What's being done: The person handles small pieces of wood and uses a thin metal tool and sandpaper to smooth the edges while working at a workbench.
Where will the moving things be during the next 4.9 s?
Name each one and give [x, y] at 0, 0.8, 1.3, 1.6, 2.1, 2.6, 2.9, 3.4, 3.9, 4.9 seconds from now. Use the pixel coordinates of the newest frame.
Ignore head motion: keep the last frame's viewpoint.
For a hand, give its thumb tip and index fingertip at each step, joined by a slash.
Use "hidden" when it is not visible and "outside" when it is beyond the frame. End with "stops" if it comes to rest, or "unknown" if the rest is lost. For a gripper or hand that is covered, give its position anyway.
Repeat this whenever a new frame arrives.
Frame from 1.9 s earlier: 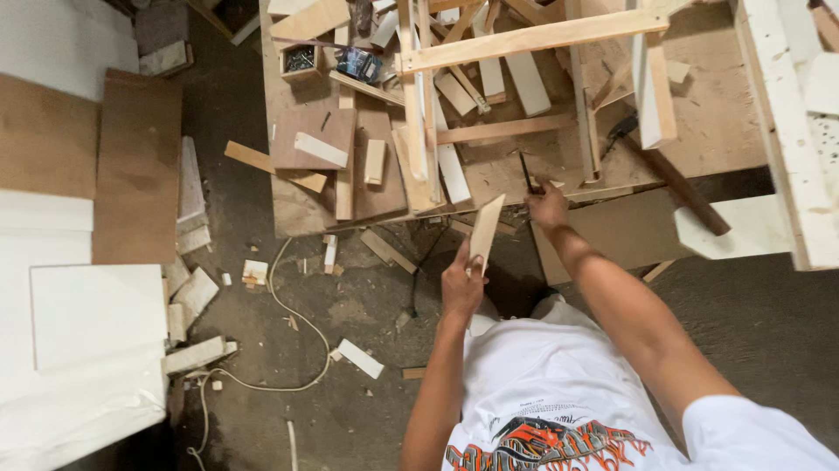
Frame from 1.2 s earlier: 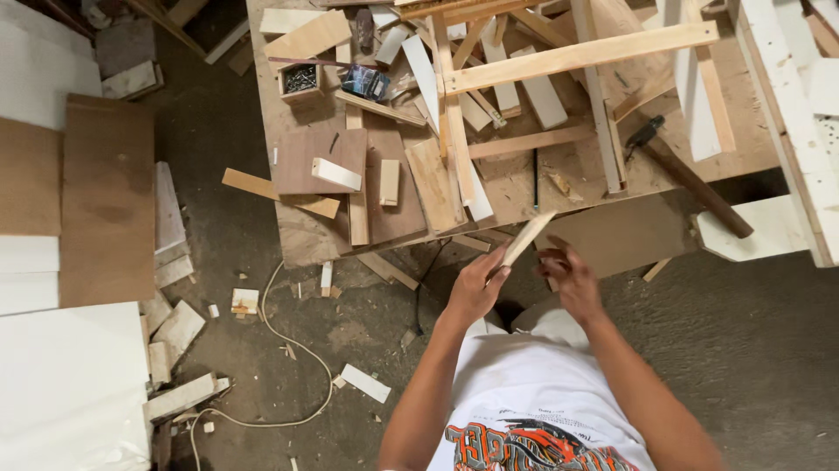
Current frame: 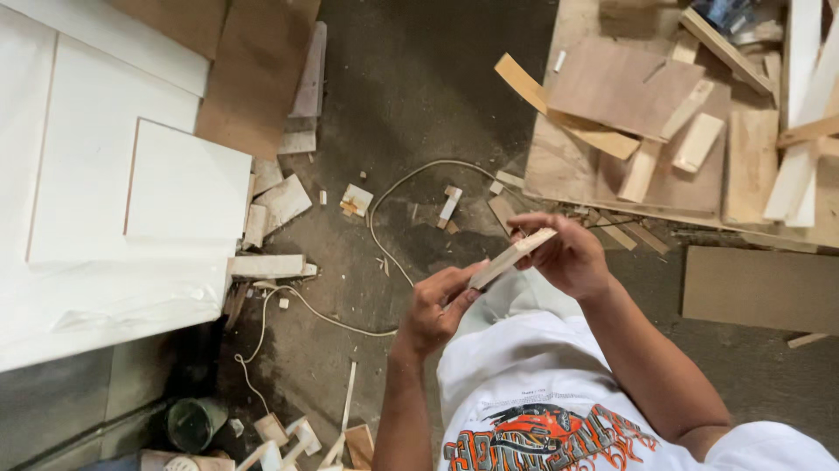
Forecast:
light wooden slat with angled ends: [509, 260] [333, 28] outside outside outside outside outside outside outside [489, 71]
left hand: [475, 292]/[483, 263] [310, 61]/[320, 39] outside outside outside outside outside outside outside [485, 55]/[472, 82]
right hand: [564, 217]/[512, 223] outside/[347, 6] outside outside outside outside outside outside outside [415, 150]/[424, 144]

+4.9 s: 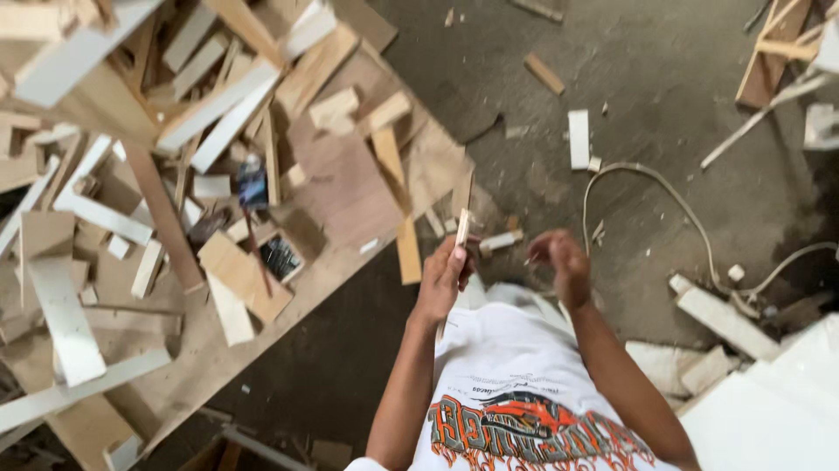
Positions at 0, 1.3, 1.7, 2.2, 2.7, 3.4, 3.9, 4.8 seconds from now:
light wooden slat with angled ends: [461, 235] outside outside outside outside outside outside outside
left hand: [459, 246]/[477, 243] outside outside outside outside outside outside outside
right hand: [556, 241]/[539, 244] outside outside outside outside outside/[284, 1] outside outside

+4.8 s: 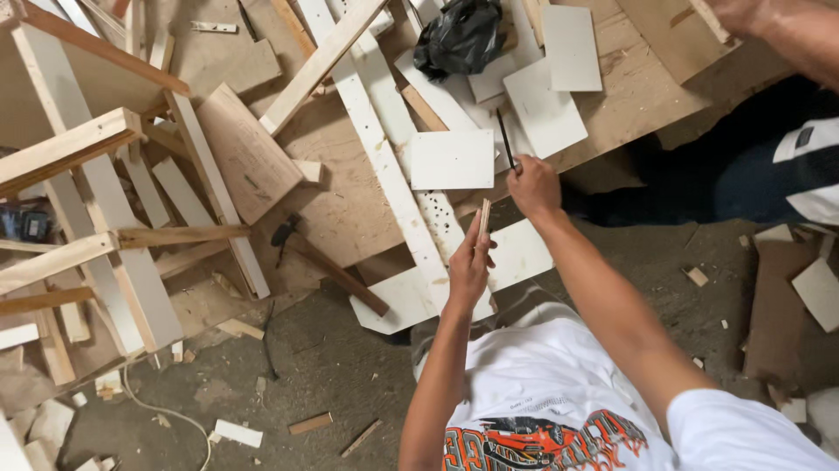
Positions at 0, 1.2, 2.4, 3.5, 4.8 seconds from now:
light wooden slat with angled ends: [484, 225] [450, 299] outside outside outside
black pencil: [505, 140] [495, 178] hidden hidden hidden
left hand: [487, 236]/[479, 212] [453, 312]/[446, 281] outside outside outside
right hand: [514, 170]/[517, 158] [485, 322]/[484, 297] outside outside outside

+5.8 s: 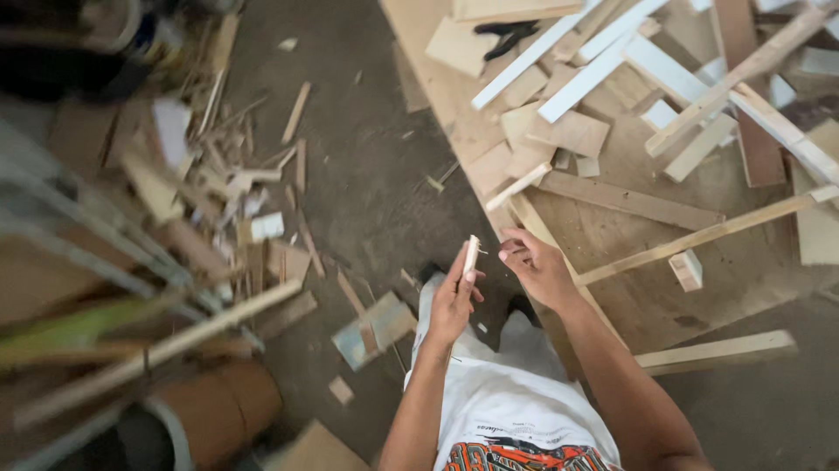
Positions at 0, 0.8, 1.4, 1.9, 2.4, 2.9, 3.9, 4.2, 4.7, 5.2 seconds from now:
light wooden slat with angled ends: [469, 259] [344, 35] outside outside outside outside outside outside outside outside
black pliers: [506, 35] [506, 35] [478, 24] outside outside outside outside outside outside outside
left hand: [471, 274]/[465, 245] [337, 43]/[349, 30] outside outside outside outside outside outside outside outside
right hand: [503, 256]/[505, 234] [500, 43]/[516, 51] [471, 43]/[474, 39] outside outside outside outside outside outside outside

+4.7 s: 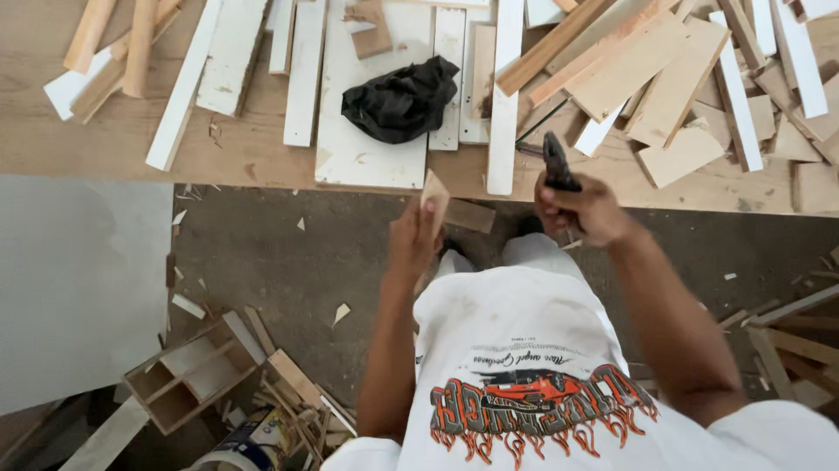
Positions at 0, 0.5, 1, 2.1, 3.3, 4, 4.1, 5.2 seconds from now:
light wooden slat with angled ends: [430, 220] [519, 182] [540, 170] [524, 131] outside outside outside outside
black pliers: [560, 174] [590, 208] [613, 177] [630, 195] outside outside outside outside
dark green pencil: [541, 120] [541, 120] [541, 120] [542, 127] outside outside outside outside
left hand: [430, 203]/[438, 203] [529, 184]/[527, 180] [549, 164]/[549, 149] [540, 140]/[524, 136] outside outside outside outside
right hand: [543, 190]/[552, 200] [572, 212]/[577, 224] [603, 180]/[605, 193] [619, 197]/[616, 211] outside outside outside outside

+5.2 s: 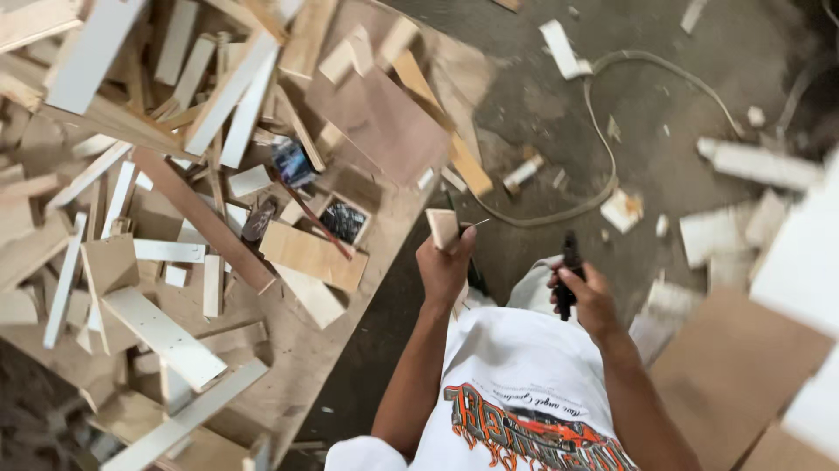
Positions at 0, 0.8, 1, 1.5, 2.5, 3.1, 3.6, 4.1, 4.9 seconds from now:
light wooden slat with angled ends: [447, 249] [396, 258] [380, 254] [389, 245] outside outside outside outside outside
black pliers: [568, 272] [412, 189] [386, 196] [372, 195] [372, 178] stops
dark green pencil: [463, 243] [370, 246] [354, 241] [360, 233] outside outside outside outside outside
left hand: [468, 232]/[465, 231] [372, 242]/[378, 243] [355, 234]/[362, 240] [371, 224]/[376, 226] outside outside outside outside outside
right hand: [565, 274]/[557, 272] [427, 199]/[393, 175] [413, 200]/[370, 182] [408, 203]/[377, 199] outside outside outside outside outside

